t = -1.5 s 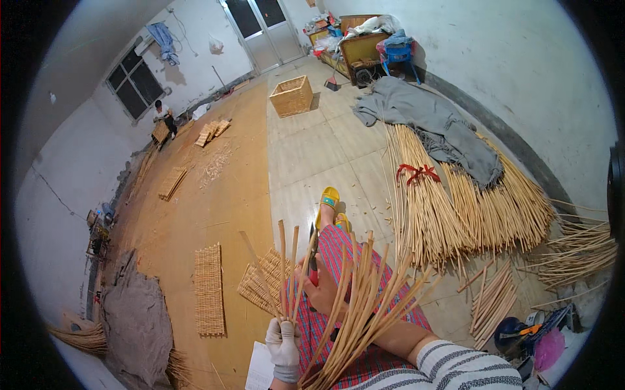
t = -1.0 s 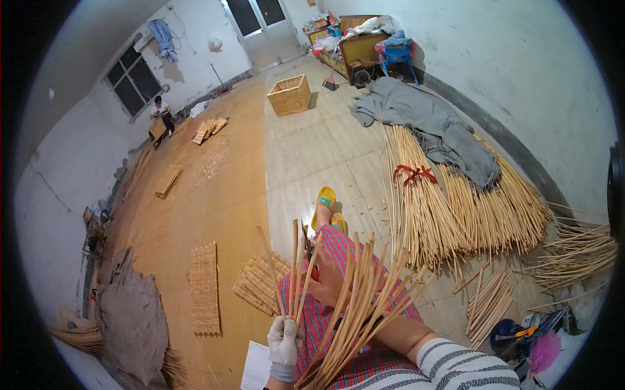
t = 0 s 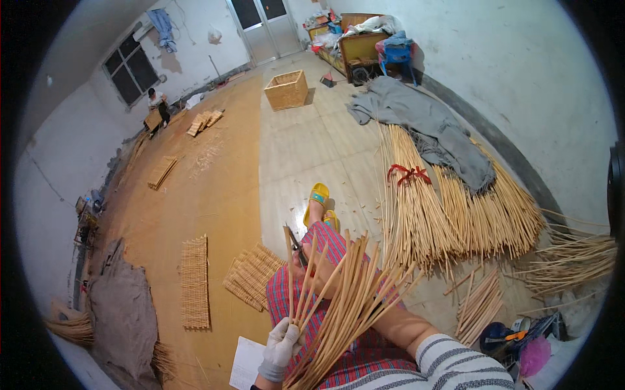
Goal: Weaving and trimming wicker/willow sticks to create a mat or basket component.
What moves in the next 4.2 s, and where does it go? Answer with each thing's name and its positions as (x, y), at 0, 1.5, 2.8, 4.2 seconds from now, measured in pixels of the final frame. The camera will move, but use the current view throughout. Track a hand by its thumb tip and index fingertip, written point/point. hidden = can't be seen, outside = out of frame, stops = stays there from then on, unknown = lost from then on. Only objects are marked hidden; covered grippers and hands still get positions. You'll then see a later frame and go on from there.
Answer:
red-handled pruning shears: (300, 253) (318, 249) (305, 261) (328, 262)
left hand: (295, 324)/(301, 330) (279, 319)/(285, 324) (287, 319)/(299, 326) (289, 301)/(290, 297)
right hand: (293, 267)/(295, 260) (302, 262)/(305, 263) (295, 280)/(300, 277) (313, 277)/(310, 284)

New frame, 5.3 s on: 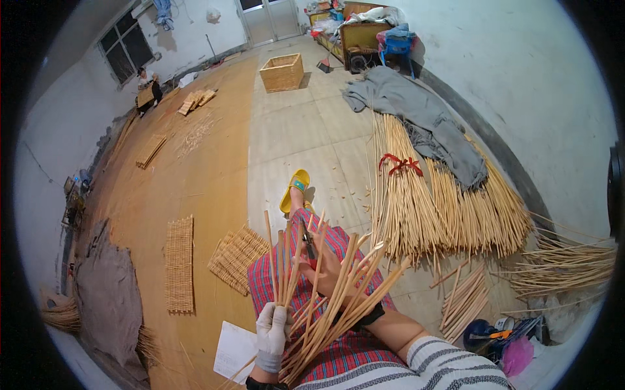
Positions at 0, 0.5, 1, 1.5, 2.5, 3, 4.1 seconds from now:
left hand: (280, 306)/(288, 312) (279, 307)/(287, 313) (286, 309)/(295, 315) (289, 309)/(298, 314) (298, 318)/(304, 323) (291, 303)/(286, 291) (295, 307)/(295, 305)
right hand: (301, 259)/(307, 249) (298, 260)/(305, 248) (296, 262)/(303, 256) (294, 268)/(300, 259) (298, 265)/(302, 257) (303, 264)/(298, 267) (303, 265)/(310, 262)

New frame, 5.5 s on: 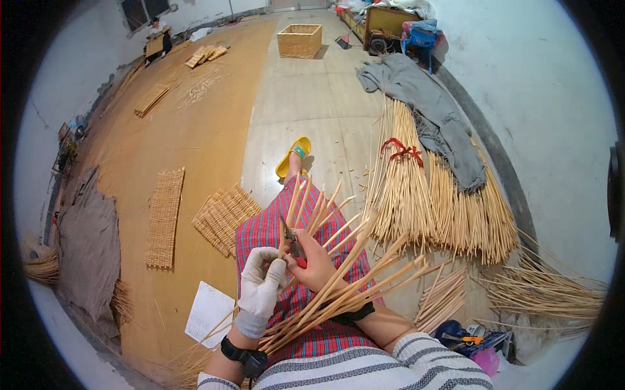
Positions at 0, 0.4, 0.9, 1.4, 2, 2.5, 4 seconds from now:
red-handled pruning shears: (294, 245) (317, 225) (315, 240) (322, 235) (330, 211) (323, 209) (319, 224)
bundle of long willow sticks: (293, 314) (288, 306) (281, 289) (280, 280) (281, 273) (286, 274) (288, 279)
left hand: (280, 258)/(280, 254) (280, 265)/(275, 254) (293, 286)/(294, 285) (273, 273)/(278, 274) (282, 275)/(285, 277) (289, 281)/(292, 282) (280, 278)/(289, 282)
right hand: (284, 259)/(289, 236) (301, 238)/(305, 235) (296, 241)/(297, 228) (306, 236)/(322, 214) (315, 220)/(327, 200) (306, 221)/(313, 204) (304, 235)/(307, 226)

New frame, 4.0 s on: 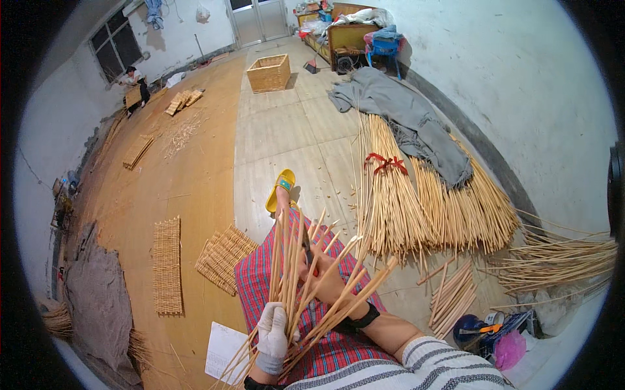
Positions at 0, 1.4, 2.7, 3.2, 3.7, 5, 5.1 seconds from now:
red-handled pruning shears: (308, 252) (321, 240) (309, 233) (308, 247) (314, 246) (337, 252) (335, 248)
bundle of long willow sticks: (287, 307) (285, 301) (282, 295) (283, 295) (286, 292) (290, 289) (294, 286)
left hand: (279, 307)/(289, 310) (289, 305)/(296, 309) (279, 300)/(295, 306) (281, 295)/(292, 299) (284, 296)/(292, 296) (276, 265)/(283, 264) (289, 279)/(292, 274)
right hand: (294, 264)/(297, 256) (303, 256)/(305, 250) (299, 244)/(305, 223) (298, 258)/(303, 239) (301, 255)/(310, 235) (317, 259)/(315, 259) (319, 256)/(318, 253)

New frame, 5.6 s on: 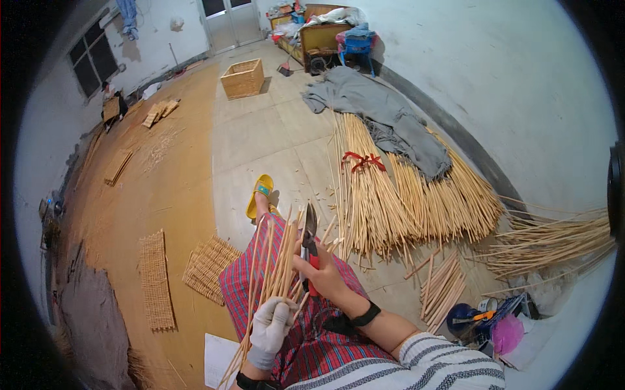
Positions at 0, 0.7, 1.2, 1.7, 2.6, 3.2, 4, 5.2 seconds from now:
red-handled pruning shears: (309, 245) (306, 248) (380, 264) hidden hidden hidden hidden (433, 324)
bundle of long willow sticks: (270, 292) (273, 293) (271, 301) (313, 277) (310, 271) (374, 245) (380, 253) (480, 272)
left hand: (284, 303)/(295, 309) (290, 297)/(298, 301) (287, 320)/(256, 287) (315, 300)/(308, 289) (335, 304)/(346, 281) (342, 163)/(347, 169) (393, 199)/(391, 209) (464, 219)/(475, 224)
right hand: (293, 258)/(294, 250) (292, 262)/(297, 254) (369, 262)/(377, 255) (344, 284)/(335, 267) (355, 294)/(358, 281) (387, 275)/(392, 272) (377, 286)/(388, 265) (499, 296)/(503, 292)

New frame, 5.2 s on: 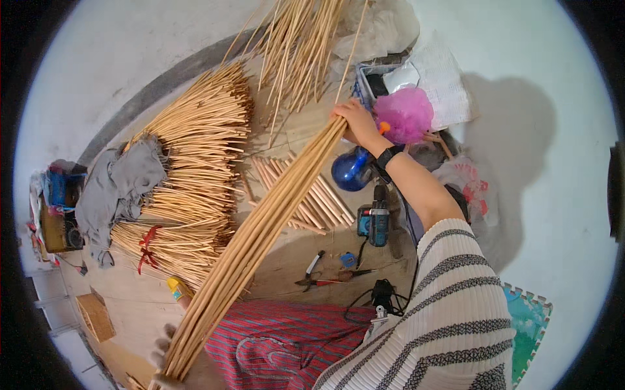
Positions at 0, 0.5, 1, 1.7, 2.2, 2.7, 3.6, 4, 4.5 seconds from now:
bundle of long willow sticks: (249, 246) (256, 249) (255, 247) (266, 257) (245, 381) (141, 305) (152, 260) (152, 256) (152, 265)
left hand: (155, 379)/(155, 358) (177, 369)/(176, 354) (191, 331)/(196, 317) (199, 350)/(203, 331) outside outside (305, 371)/(308, 367) (291, 373)/(304, 372) outside
right hand: (338, 124)/(335, 117) (336, 134)/(334, 129) (342, 125)/(339, 131) (317, 165)/(322, 139) (274, 288)/(263, 288) (253, 285)/(250, 275) (235, 279)/(237, 270) (245, 276)/(248, 264) (253, 278)/(249, 266)

